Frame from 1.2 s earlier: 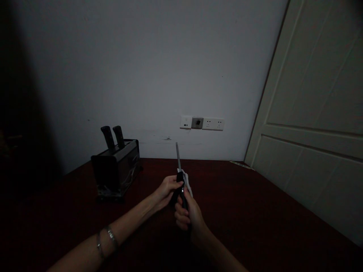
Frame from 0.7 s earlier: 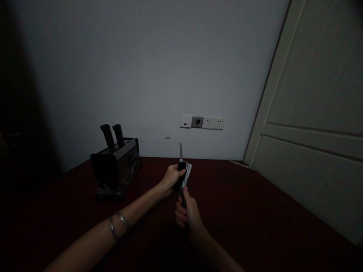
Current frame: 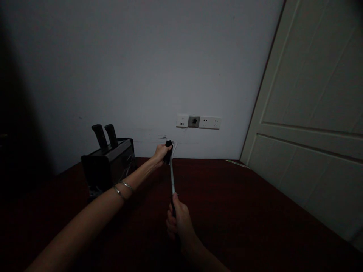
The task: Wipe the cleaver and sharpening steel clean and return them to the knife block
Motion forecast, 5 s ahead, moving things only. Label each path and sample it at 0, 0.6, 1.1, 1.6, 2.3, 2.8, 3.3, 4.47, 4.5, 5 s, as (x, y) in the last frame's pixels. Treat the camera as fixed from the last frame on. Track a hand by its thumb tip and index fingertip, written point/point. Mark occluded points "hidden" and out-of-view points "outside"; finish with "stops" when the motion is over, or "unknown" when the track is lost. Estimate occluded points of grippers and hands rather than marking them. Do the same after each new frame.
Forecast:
sharpening steel with black handle: (173, 185) (177, 181) (181, 165) (176, 166) (176, 165) (173, 169) (180, 164) (175, 163) stops
black and white wiping cloth: (170, 152) (160, 156) (168, 172) (174, 175) (173, 177) (171, 180) (166, 170) (174, 179) (174, 179) (168, 181)
left hand: (173, 147)/(171, 148) (161, 151)/(161, 153) (165, 167)/(168, 166) (176, 176)/(178, 172) (174, 178)/(178, 172) (174, 180)/(177, 176) (165, 165)/(167, 165) (177, 178)/(179, 171) (177, 177)/(179, 171) (173, 176)/(179, 174)
right hand: (175, 191)/(171, 210) (178, 188)/(174, 204) (180, 182)/(176, 186) (176, 182)/(174, 179) (175, 184)/(173, 183) (175, 187)/(172, 190) (178, 182)/(180, 184) (178, 183)/(178, 181) (178, 183)/(178, 181) (176, 185)/(176, 190)

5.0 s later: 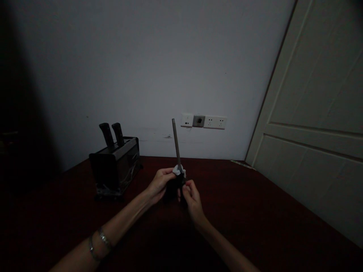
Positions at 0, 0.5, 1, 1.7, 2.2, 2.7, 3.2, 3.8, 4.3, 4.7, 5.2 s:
sharpening steel with black handle: (180, 164) (179, 163) (176, 165) (177, 166) (174, 171) (182, 162) (181, 162) (176, 164) (181, 163) (184, 161) (186, 156)
black and white wiping cloth: (175, 181) (173, 178) (175, 182) (175, 182) (173, 184) (172, 176) (180, 181) (172, 183) (171, 189) (174, 199) hidden
left hand: (181, 176)/(186, 173) (174, 174)/(182, 171) (179, 178)/(183, 175) (176, 179)/(184, 174) (179, 179)/(184, 176) (174, 171)/(178, 170) (182, 177)/(186, 171) (177, 176)/(181, 174) (177, 183)/(179, 182) (180, 187)/(181, 180) (174, 196)/(184, 197)
right hand: (184, 185)/(183, 190) (185, 184)/(184, 189) (184, 185)/(184, 190) (186, 185)/(183, 193) (185, 187)/(179, 195) (186, 183)/(186, 186) (185, 184)/(187, 184) (181, 187)/(182, 188) (184, 184)/(184, 186) (185, 181)/(185, 184) (185, 168)/(183, 172)

